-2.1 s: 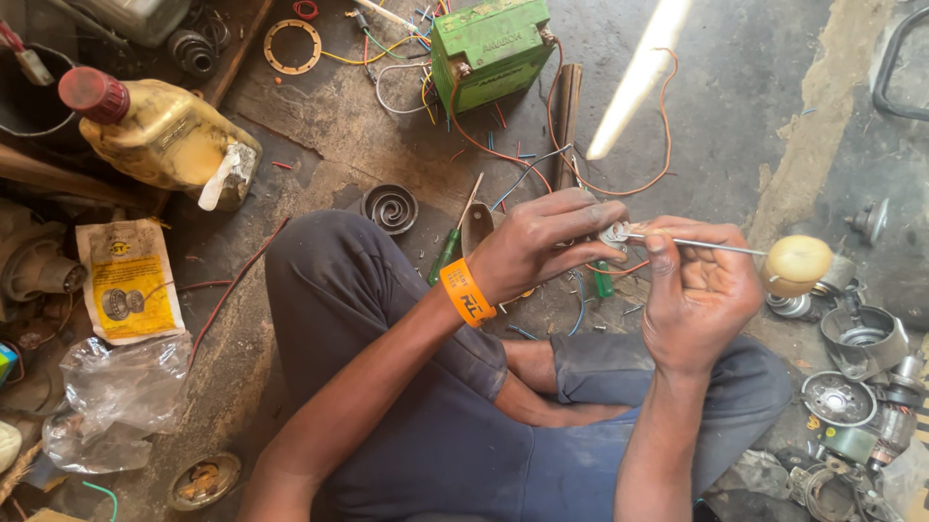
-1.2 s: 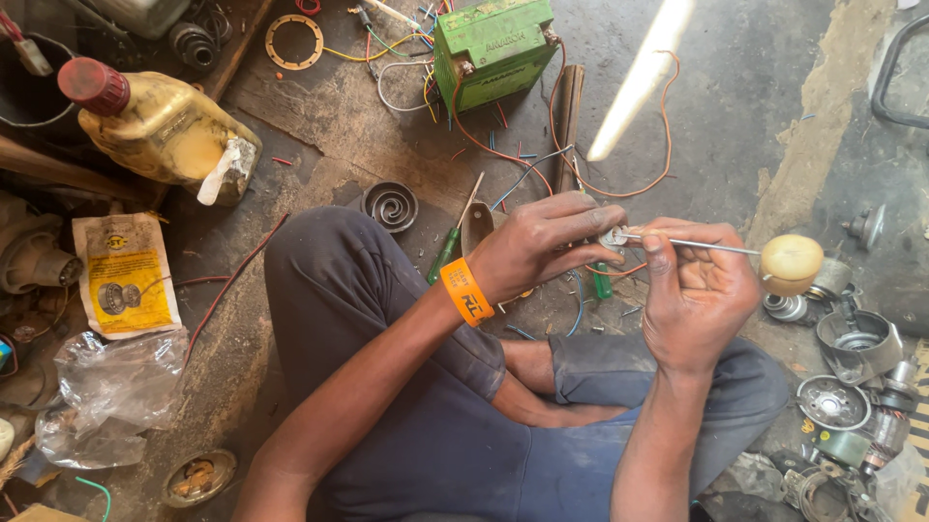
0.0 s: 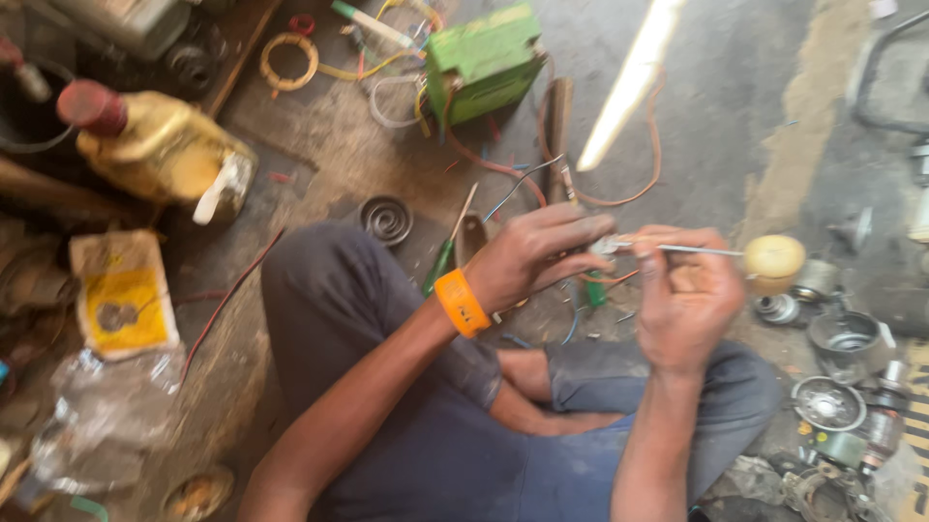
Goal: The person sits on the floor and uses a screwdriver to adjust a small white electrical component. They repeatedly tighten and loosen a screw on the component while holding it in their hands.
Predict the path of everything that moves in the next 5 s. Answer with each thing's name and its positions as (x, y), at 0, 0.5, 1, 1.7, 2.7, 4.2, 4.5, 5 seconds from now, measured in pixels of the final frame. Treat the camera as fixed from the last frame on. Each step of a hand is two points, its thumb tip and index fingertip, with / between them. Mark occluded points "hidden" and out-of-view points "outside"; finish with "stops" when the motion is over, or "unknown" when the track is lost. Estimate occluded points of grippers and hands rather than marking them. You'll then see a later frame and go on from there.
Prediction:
screwdriver-like metal rod with cream cylindrical end: (774, 262) (751, 261) (757, 266) (768, 264) (772, 265) (767, 261) stops

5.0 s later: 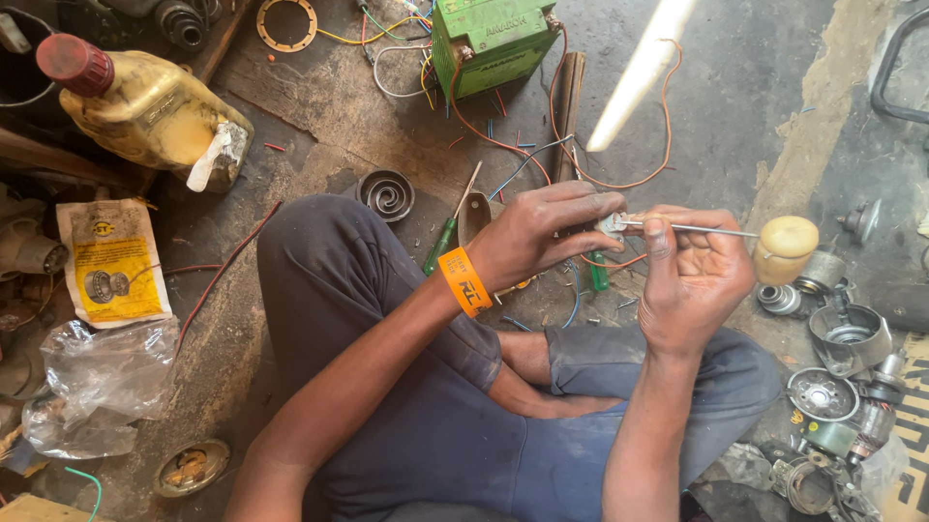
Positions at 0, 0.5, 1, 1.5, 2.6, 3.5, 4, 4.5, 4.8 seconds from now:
small white and metal electrical component: (613, 223) (615, 225) (614, 227) (614, 229) (606, 221) (592, 226) (594, 215) (600, 225) (612, 227)
screwdriver-like metal rod with cream cylindrical end: (785, 248) (791, 248) (788, 248) (791, 249) (761, 244) (762, 251) (765, 241) (784, 255) (808, 265)
left hand: (611, 253)/(624, 198) (613, 255)/(624, 200) (612, 258)/(625, 200) (610, 256)/(623, 202) (598, 249)/(616, 201) (582, 247)/(592, 200) (585, 239)/(606, 189) (598, 258)/(612, 198) (603, 255)/(620, 201)
right hand: (654, 220)/(672, 220) (656, 220)/(672, 221) (658, 218)/(671, 218) (656, 218)/(669, 223) (648, 224)/(653, 219) (643, 227)/(649, 223) (649, 221)/(648, 220) (649, 221)/(660, 221) (660, 223)/(671, 232)

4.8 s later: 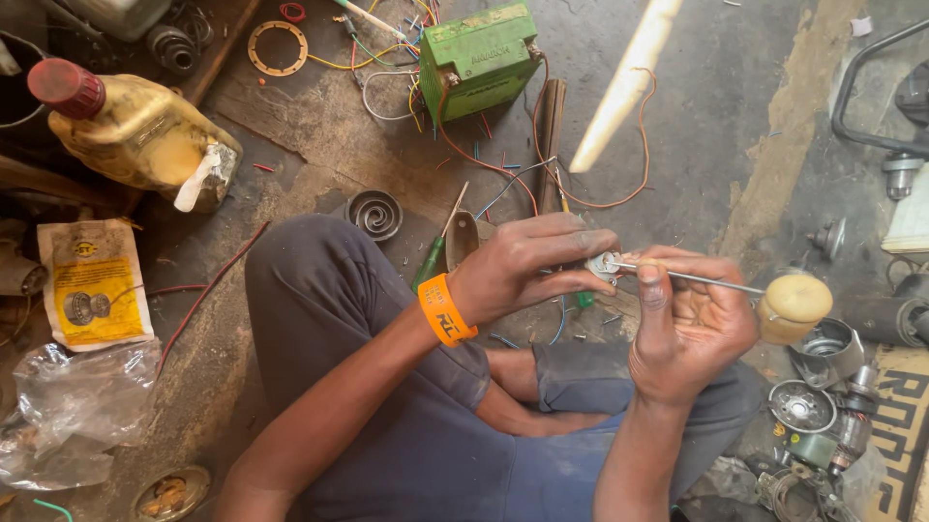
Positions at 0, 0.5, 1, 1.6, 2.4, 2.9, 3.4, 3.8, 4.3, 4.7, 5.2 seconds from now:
small white and metal electrical component: (604, 265) (603, 268) (602, 266) (604, 269) (605, 241) (597, 246) (596, 247) (592, 254) (697, 262) (682, 258) (679, 259)
screwdriver-like metal rod with cream cylindrical end: (794, 307) (791, 306) (788, 304) (785, 304) (636, 216) (666, 233) (719, 263) stops
left hand: (596, 293)/(612, 240) (595, 295)/(611, 242) (594, 294)/(610, 242) (592, 294)/(608, 239) (601, 261)/(606, 217) (596, 265)/(599, 225) (588, 270)/(603, 209) (573, 274)/(597, 214) (580, 396)/(611, 339) (597, 403)/(647, 350) (569, 369)/(582, 351)
right hand: (651, 263)/(662, 271) (648, 263)/(663, 268) (645, 264)/(660, 262) (642, 262)/(653, 262) (598, 254)/(602, 261) (626, 248)/(612, 225) (591, 270)/(598, 241) (587, 261)/(597, 248) (683, 259)/(690, 253) (671, 257)/(675, 252) (664, 265)/(681, 242)

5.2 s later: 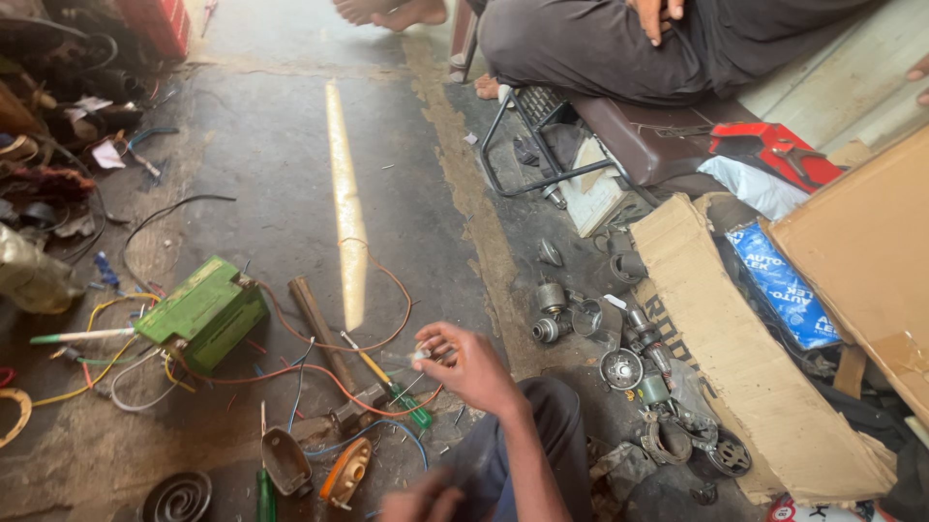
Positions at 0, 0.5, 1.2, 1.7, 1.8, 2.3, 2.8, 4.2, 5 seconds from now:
small white and metal electrical component: (422, 352) (366, 399) (362, 397) (273, 336) (297, 357) (336, 366) (338, 365) (321, 365) (310, 362)
screwdriver-like metal rod with cream cylindrical end: (421, 349) (421, 349) (421, 349) (421, 349) (421, 349) (421, 349) (421, 349) (400, 367) (401, 362)
left hand: (447, 486)/(446, 461) (375, 424)/(363, 385) (365, 415)/(346, 370) (275, 355)/(245, 316) (300, 367)/(275, 333) (343, 382)/(324, 345) (345, 379)/(329, 346) (335, 375)/(312, 347) (320, 370)/(302, 341)
right hand: (413, 365)/(417, 340) (364, 414)/(364, 368) (361, 410)/(361, 369) (542, 374)/(554, 363) (552, 402)/(574, 380) (539, 424)/(560, 388) (558, 427)/(581, 398) (417, 379)/(413, 372) (420, 386)/(409, 374)

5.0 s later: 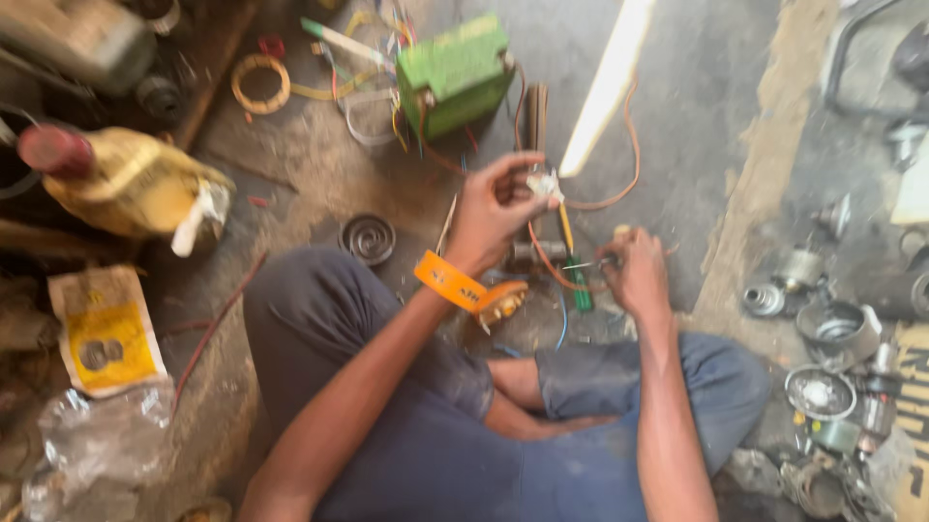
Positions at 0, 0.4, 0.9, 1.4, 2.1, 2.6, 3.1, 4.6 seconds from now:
small white and metal electrical component: (543, 184) (541, 185) (541, 194) (565, 204) (586, 224) stops
screwdriver-like metal rod with cream cylindrical end: (623, 236) (606, 263) (658, 246) (766, 217) (744, 200) (741, 225) stops
left hand: (550, 198)/(546, 159) (550, 207)/(544, 168) (551, 214)/(544, 174) (571, 228)/(569, 177) (584, 248)/(589, 195) (583, 251)/(590, 207) stops
right hand: (604, 266)/(601, 248) (634, 244)/(631, 229) (657, 233)/(643, 205) (696, 218)/(681, 212) (646, 218)/(676, 218) (636, 218)/(668, 224) (630, 216)/(659, 219) (623, 220)/(651, 226)

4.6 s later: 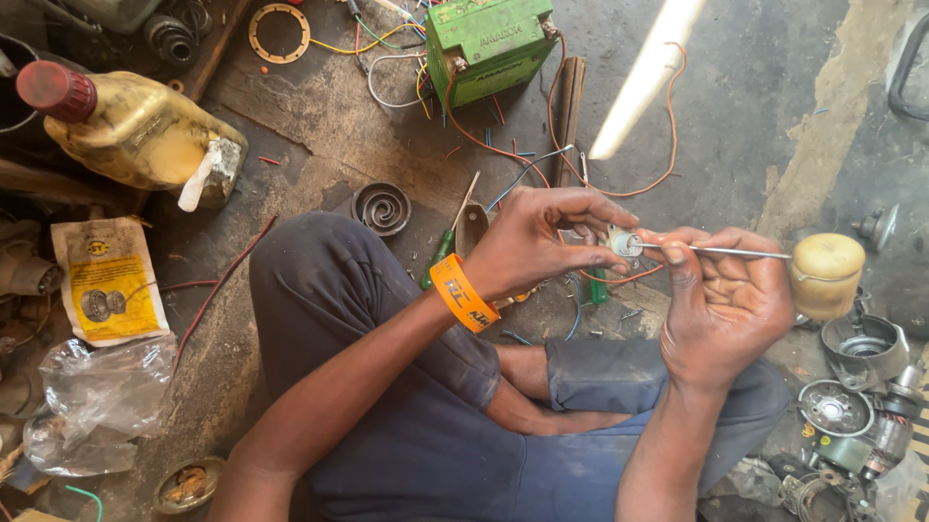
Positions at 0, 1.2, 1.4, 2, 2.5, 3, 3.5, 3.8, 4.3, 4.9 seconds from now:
small white and metal electrical component: (623, 242) (623, 243) (623, 245) (622, 239) (616, 247) (592, 230) (595, 238) (606, 234) (619, 239) (618, 229)
screwdriver-like metal rod with cream cylindrical end: (824, 276) (827, 289) (831, 289) (821, 289) (813, 290) (784, 270) (798, 273) (785, 299) (806, 292) (788, 306)
left hand: (616, 263)/(632, 222) (618, 262)/(634, 220) (616, 263)/(634, 222) (611, 260)/(627, 219) (602, 265)/(616, 227) (573, 254)/(591, 211) (582, 254)/(599, 214) (596, 254)/(613, 214) (607, 261)/(625, 218) (609, 253)/(622, 210)
right hand: (673, 239)/(705, 249) (678, 234)/(710, 243) (679, 238)/(712, 246) (672, 244)/(700, 254) (669, 252)/(701, 250) (668, 254)/(678, 241) (685, 242)/(697, 236) (681, 250)/(698, 241) (688, 248)/(700, 247) (682, 244)/(696, 241)

